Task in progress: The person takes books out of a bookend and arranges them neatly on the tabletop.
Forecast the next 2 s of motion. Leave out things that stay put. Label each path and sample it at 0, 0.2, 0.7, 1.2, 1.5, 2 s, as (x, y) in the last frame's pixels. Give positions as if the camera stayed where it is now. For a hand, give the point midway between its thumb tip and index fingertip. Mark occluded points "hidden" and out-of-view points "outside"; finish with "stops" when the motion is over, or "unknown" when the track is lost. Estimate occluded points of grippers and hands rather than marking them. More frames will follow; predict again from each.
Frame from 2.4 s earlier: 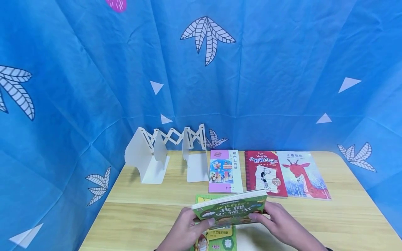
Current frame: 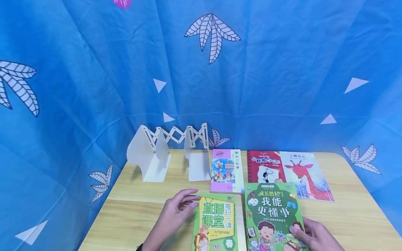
right hand: (284, 223) (284, 228) (283, 239) (289, 245) stops

